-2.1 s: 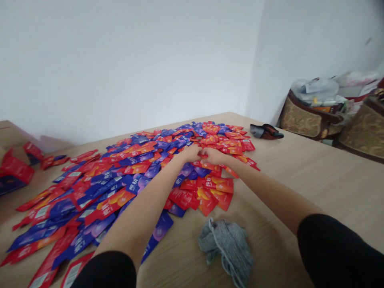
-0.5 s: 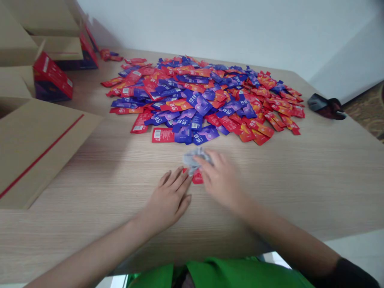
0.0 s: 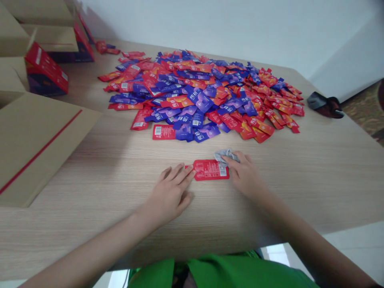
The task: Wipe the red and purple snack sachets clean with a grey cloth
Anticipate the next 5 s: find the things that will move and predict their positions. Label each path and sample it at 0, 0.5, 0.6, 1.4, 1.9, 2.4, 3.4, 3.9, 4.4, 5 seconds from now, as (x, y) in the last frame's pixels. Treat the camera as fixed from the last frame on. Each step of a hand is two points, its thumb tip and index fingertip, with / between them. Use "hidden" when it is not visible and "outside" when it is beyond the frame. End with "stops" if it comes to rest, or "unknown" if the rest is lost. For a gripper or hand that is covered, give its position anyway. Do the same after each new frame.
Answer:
grey cloth: (226, 157) (221, 160) (228, 162) (227, 157) (226, 156) (221, 157) (251, 167) (247, 166) (193, 160) (206, 169)
red snack sachet: (209, 170) (209, 168) (210, 169) (212, 167) (210, 167) (210, 167) (216, 163) (218, 173) (213, 173) (204, 180)
left hand: (189, 192)/(196, 173) (190, 190)/(196, 174) (190, 190)/(196, 174) (188, 190)/(197, 174) (188, 189)/(197, 174) (188, 189)/(197, 174) (210, 166)/(202, 155) (209, 188)/(206, 169) (196, 193)/(199, 180) (196, 192)/(201, 177)
right hand: (230, 165)/(220, 157) (227, 167)/(220, 165) (234, 164)/(227, 164) (229, 163)/(219, 159) (230, 167)/(223, 153) (227, 169)/(214, 158) (265, 159)/(255, 152) (263, 157)/(253, 152) (199, 177)/(194, 165) (206, 172)/(201, 162)

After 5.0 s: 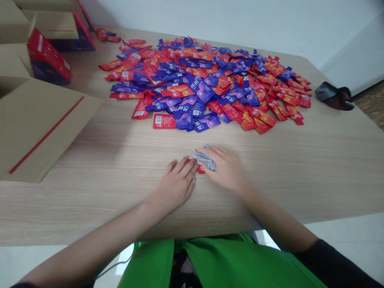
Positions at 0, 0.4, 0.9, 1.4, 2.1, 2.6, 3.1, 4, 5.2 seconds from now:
grey cloth: (205, 158) (227, 150) (230, 156) (209, 165) (241, 152) (241, 155) (241, 155) (241, 155) (245, 149)
red snack sachet: (202, 168) (212, 163) (213, 163) (212, 157) (213, 160) (208, 101) (197, 50) (195, 66) (195, 66)
purple snack sachet: hidden hidden hidden hidden hidden hidden hidden (254, 83) (212, 152)
left hand: (194, 180)/(200, 166) (195, 179)/(200, 165) (194, 179)/(200, 164) (194, 180)/(199, 168) (204, 164)/(203, 153) (195, 104)/(203, 98) (195, 72)/(196, 64) (255, 78)/(254, 73) (199, 179)/(203, 163)
right hand: (204, 161)/(200, 151) (224, 153)/(221, 148) (230, 158)/(227, 154) (211, 173)/(208, 170) (237, 152)/(235, 144) (216, 100)/(210, 100) (195, 67)/(196, 59) (254, 92)/(256, 80) (245, 152)/(239, 142)

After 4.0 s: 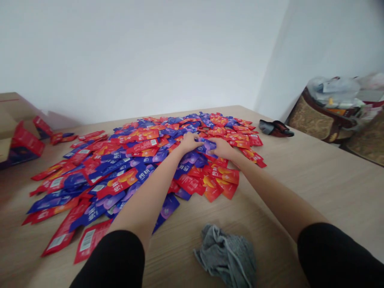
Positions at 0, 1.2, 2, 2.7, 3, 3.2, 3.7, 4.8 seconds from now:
grey cloth: (228, 255) (221, 244) (187, 232) (152, 273) (187, 237) (186, 240) (199, 228) (203, 236)
purple snack sachet: (206, 145) (174, 280) (175, 285) outside (170, 282) (171, 281) (173, 273) (180, 262)
left hand: (203, 142)/(201, 137) outside outside outside outside outside outside outside/(163, 258)
right hand: (209, 152)/(207, 141) (220, 261)/(208, 240) (191, 258)/(175, 236) outside/(147, 271) (194, 256)/(180, 232) (194, 262)/(172, 240) (204, 237)/(184, 220) (203, 243)/(189, 233)

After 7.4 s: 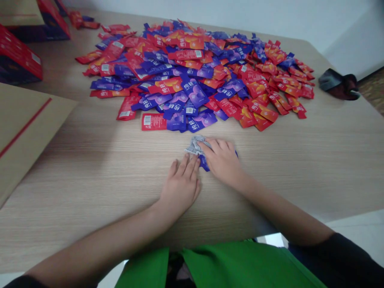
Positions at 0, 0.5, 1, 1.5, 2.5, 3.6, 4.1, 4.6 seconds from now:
grey cloth: (197, 146) (223, 138) (227, 145) (215, 155) (243, 146) stops
purple snack sachet: (207, 161) (216, 158) (216, 157) (217, 154) (198, 79) (182, 41) stops
purple snack sachet: hidden hidden hidden hidden hidden (230, 48) (233, 47) outside
left hand: (198, 179)/(200, 161) (198, 177)/(200, 160) (195, 179)/(201, 160) (195, 178)/(200, 161) (187, 82)/(192, 82) (223, 53)/(223, 46) (230, 56)/(230, 47) (226, 23)/(241, 7)
right hand: (208, 156)/(199, 143) (231, 150)/(219, 134) (234, 155)/(228, 140) (229, 161)/(218, 148) (208, 82)/(205, 85) (236, 40)/(239, 40) (241, 41)/(244, 40) outside

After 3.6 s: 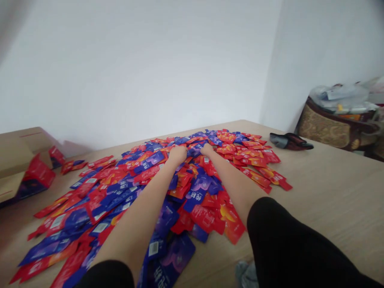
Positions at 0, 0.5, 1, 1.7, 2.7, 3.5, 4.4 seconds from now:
grey cloth: (247, 275) (247, 275) (247, 275) (258, 287) (222, 272) outside (225, 284)
purple snack sachet: (193, 150) (196, 148) (189, 143) outside outside outside outside
left hand: (189, 156)/(187, 151) (196, 153)/(194, 148) (168, 165)/(178, 149) outside outside outside outside
right hand: (195, 145)/(198, 143) (199, 143)/(201, 141) (188, 143)/(190, 139) outside/(231, 282) outside outside outside

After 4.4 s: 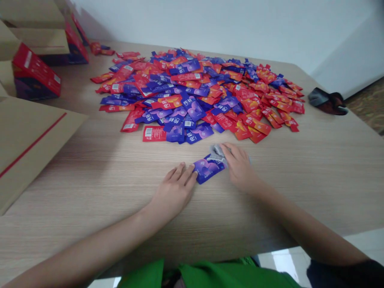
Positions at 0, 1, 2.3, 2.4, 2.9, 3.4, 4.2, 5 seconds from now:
grey cloth: (220, 153) (229, 150) (235, 157) (237, 157) (237, 155) (206, 151) (233, 152) (248, 178)
purple snack sachet: (208, 167) (210, 164) (212, 164) (213, 166) (211, 163) (207, 166) (213, 163) (212, 159)
left hand: (188, 186)/(196, 175) (190, 180)/(195, 172) (202, 191)/(205, 187) (200, 187)/(201, 184) (184, 184)/(194, 172) (191, 190)/(198, 173) (188, 190)/(198, 172) (207, 176)/(202, 154)
right hand: (228, 166)/(215, 147) (238, 158)/(227, 143) (239, 159)/(231, 150) (239, 159)/(231, 150) (240, 156)/(232, 148) (213, 162)/(204, 152) (240, 162)/(227, 146) (225, 162)/(221, 146)

